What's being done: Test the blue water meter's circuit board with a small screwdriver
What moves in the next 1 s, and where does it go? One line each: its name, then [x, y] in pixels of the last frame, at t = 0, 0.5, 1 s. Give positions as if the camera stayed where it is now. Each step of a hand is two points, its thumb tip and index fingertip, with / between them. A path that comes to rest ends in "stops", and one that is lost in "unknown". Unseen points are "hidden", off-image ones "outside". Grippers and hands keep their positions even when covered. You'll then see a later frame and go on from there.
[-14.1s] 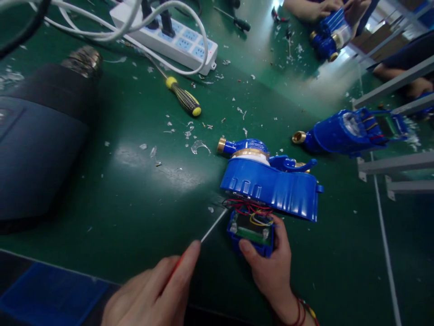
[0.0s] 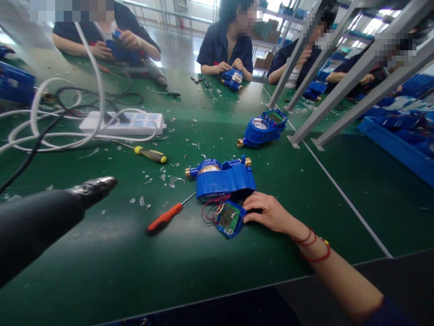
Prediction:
right hand: [243, 221]/[240, 214] [240, 238]/[232, 202] [241, 235]/[231, 203]

